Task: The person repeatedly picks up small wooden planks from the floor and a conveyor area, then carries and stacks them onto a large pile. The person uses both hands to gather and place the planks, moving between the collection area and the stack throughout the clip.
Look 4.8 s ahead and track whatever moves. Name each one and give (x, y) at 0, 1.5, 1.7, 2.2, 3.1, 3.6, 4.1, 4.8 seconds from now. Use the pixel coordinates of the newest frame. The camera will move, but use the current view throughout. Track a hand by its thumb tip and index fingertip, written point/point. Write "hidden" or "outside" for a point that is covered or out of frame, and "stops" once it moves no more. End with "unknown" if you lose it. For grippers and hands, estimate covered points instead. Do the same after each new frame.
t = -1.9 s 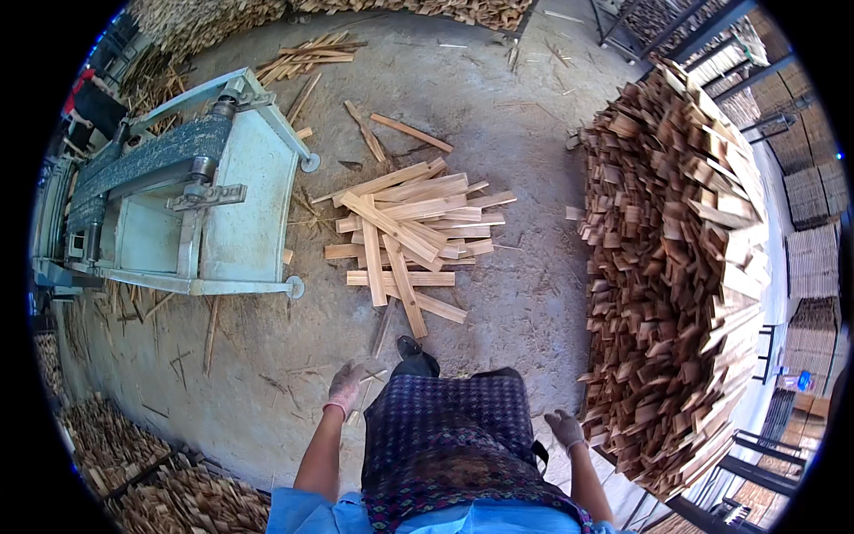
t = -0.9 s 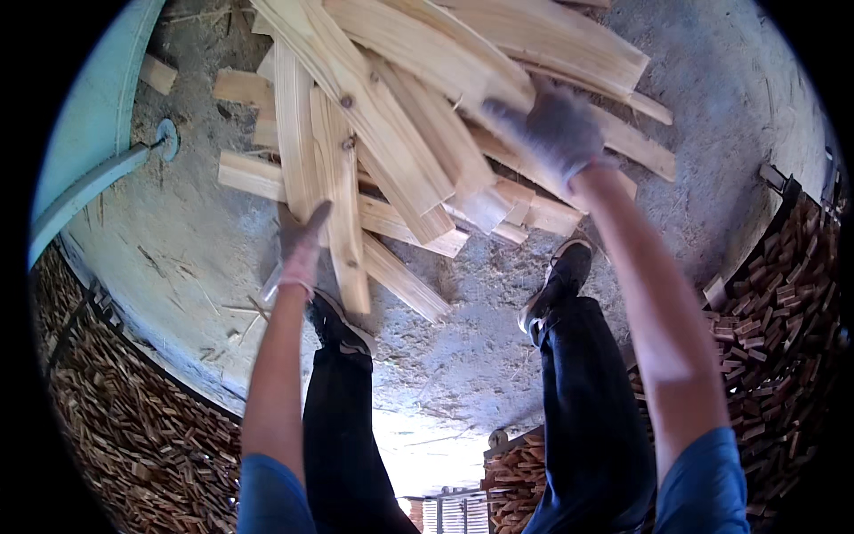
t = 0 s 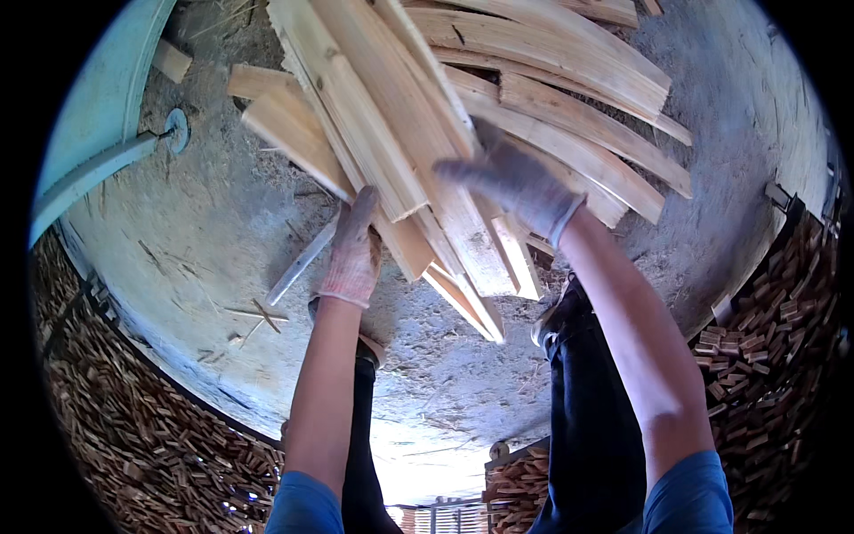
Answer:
bundle of pale wooden planks: (400, 147) (439, 321) (523, 398) (483, 449) (428, 417) (448, 381) (718, 524) (571, 528)
left hand: (366, 199)/(371, 184) outside/(374, 438) outside/(465, 489) (455, 466)/(467, 455) (426, 427)/(434, 418) (412, 494)/(427, 469) unknown
right hand: (430, 174)/(464, 132) outside/(557, 412) outside/(601, 473) (489, 474)/(491, 467) (475, 457)/(475, 429) outside/(524, 511) unknown

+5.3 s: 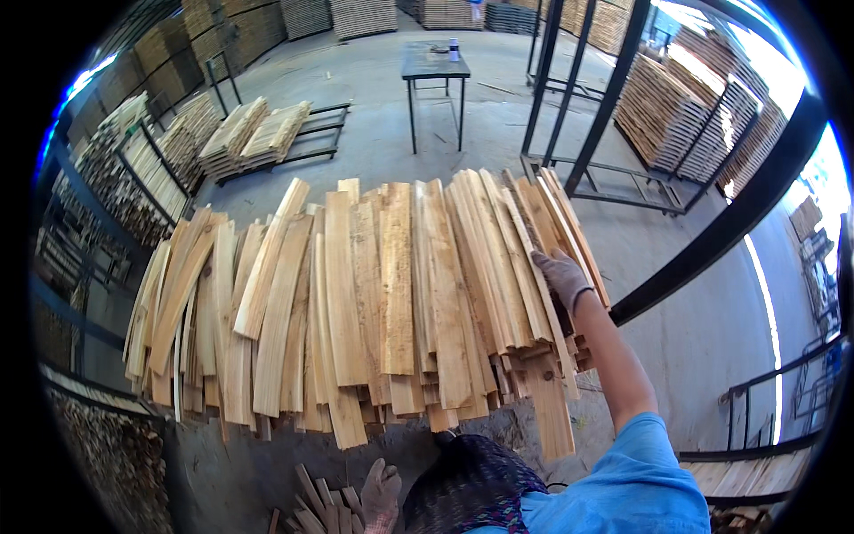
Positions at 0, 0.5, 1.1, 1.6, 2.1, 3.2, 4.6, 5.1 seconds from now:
thin bark-edged wood strip: (531, 240) (355, 210) (329, 504) outside hidden hidden hidden hidden
bundle of wide wooden planks: (324, 505) (324, 505) (324, 505) (324, 505) (324, 505) (324, 505) (361, 518) (363, 518)
left hand: (398, 478)/(383, 460) (404, 509)/(398, 504) outside outside outside/(412, 526) (406, 533)/(414, 525) (372, 522)/(376, 513) (372, 528)/(376, 519)
right hand: (540, 253)/(549, 252) (465, 275)/(459, 265) (343, 507)/(342, 499) outside (384, 492)/(372, 490) (294, 519)/(276, 512) (325, 514)/(330, 501) (341, 518)/(348, 508)

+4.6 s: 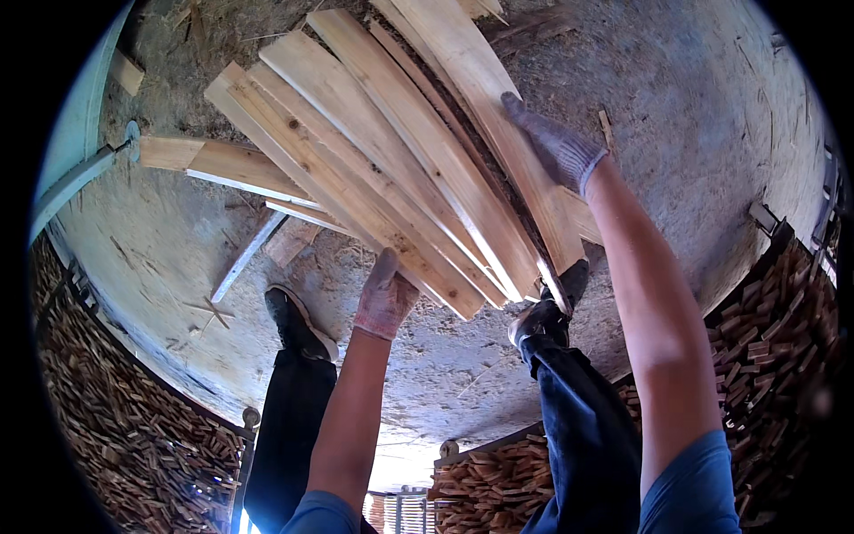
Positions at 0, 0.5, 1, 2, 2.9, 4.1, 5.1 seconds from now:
bundle of wide wooden planks: (407, 167) (402, 201) (369, 238) hidden outside outside outside
left hand: (386, 250)/(402, 230) (368, 263)/(386, 243) (336, 284)/(359, 260) unknown
right hand: (501, 115)/(508, 120) (458, 193)/(465, 194) (423, 239)/(435, 238) unknown

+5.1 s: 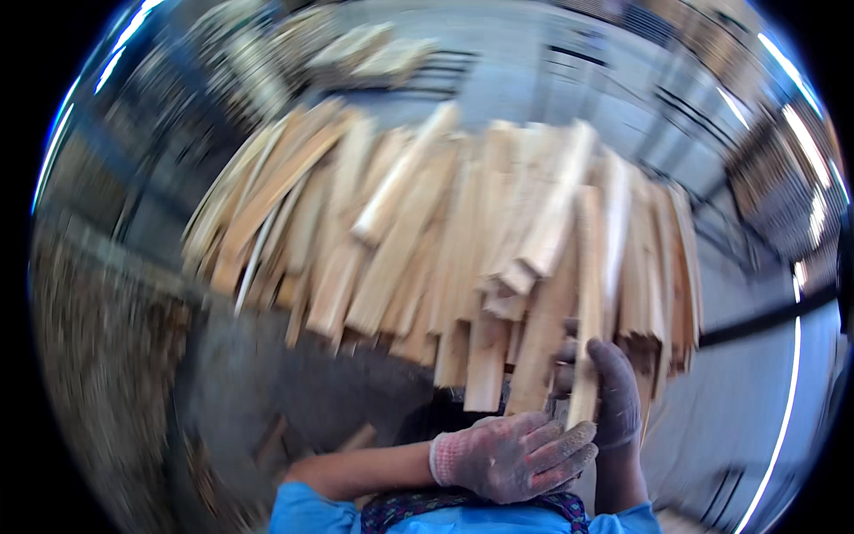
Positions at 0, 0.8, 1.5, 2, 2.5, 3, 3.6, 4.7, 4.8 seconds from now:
narrow wood strip: (587, 304) (425, 418) (266, 412) stops
knotty wooden plank: hidden (361, 499) (361, 499) (361, 499) (357, 490) (342, 483) (329, 485) (351, 450) (357, 450)
orange-tinted wooden plank: hidden (342, 454) (342, 454) (340, 458) (317, 470) (308, 460) (330, 460) (367, 433) (369, 433)
reddish wooden plank: hidden outside outside outside outside outside (324, 463) (363, 442) (367, 442)
left hand: (555, 472)/(581, 446) (423, 528)/(431, 527) (386, 527)/(397, 525) (376, 478)/(394, 488) (376, 470)/(385, 474) (354, 460)/(359, 461) (341, 463)/(346, 466) (368, 453)/(377, 444) (375, 452)/(386, 443)
right hand: (591, 353)/(569, 342) (437, 464)/(438, 445) (289, 429)/(283, 418) (363, 440)/(347, 433) (332, 452)/(323, 447) (323, 457)/(314, 449) (323, 468)/(317, 455) (363, 448)/(375, 441) (365, 448)/(379, 444)

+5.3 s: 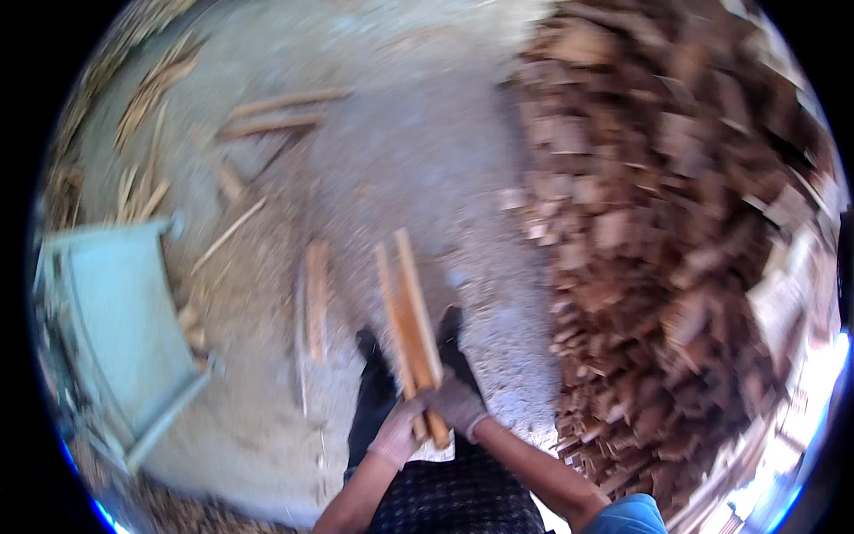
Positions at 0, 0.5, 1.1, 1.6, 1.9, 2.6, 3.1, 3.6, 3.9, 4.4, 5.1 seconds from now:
bundle of wide wooden planks: hidden (722, 435) (722, 435) (727, 443) (726, 421) (731, 410) (739, 421) (740, 428) (737, 432) (737, 432) hidden
knotty wooden plank: (396, 334) (614, 325) (761, 437) (769, 386) (769, 386) (769, 386) (769, 386) (769, 386) (769, 386) (769, 386) hidden
orange-tinted wooden plank: (422, 327) (671, 334) (774, 434) (774, 434) (774, 434) (774, 434) (774, 434) (774, 434) (774, 434) (774, 434) hidden
reddish wooden plank: (411, 340) (668, 359) hidden hidden hidden hidden hidden hidden hidden hidden hidden
left hand: (423, 400)/(428, 388) (502, 517)/(507, 462) (713, 521)/(756, 482) (722, 471)/(744, 442) (741, 455)/(764, 425) (735, 447)/(766, 412) (725, 468)/(752, 434) (731, 470)/(755, 437) (738, 483)/(772, 453) (800, 160)/(798, 93) (732, 296)/(745, 247)
right hand: (421, 387)/(439, 373) outside/(625, 496) outside (689, 513)/(699, 511) outside (671, 518)/(662, 529) (658, 523)/(650, 532) (657, 518)/(653, 524) (657, 522)/(653, 526) (685, 527)/outside (784, 319)/(786, 312)

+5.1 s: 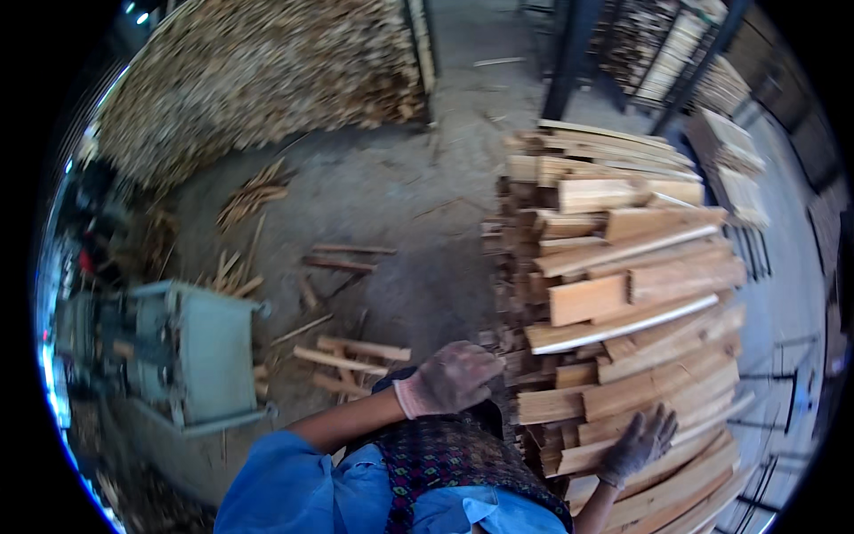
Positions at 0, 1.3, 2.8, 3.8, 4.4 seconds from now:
narrow wood strip: (354, 250) (354, 250) (337, 261) (329, 260) (285, 230)
dark bark-covered wood strips: (339, 264) (339, 264) (328, 271) (321, 270) (276, 239)
thin pale wooden stick: (302, 330) (302, 330) (301, 305) (323, 282) (285, 255)
left hand: (489, 388)/(505, 364) (333, 379)/(340, 385) (313, 302)/(305, 309) (348, 272)/(354, 275) (317, 252)/(323, 252)
right hand: (640, 412)/(662, 406) (365, 214)/(368, 181) (368, 274)/(367, 257) (357, 281)/(363, 281) (298, 243)/(312, 233)

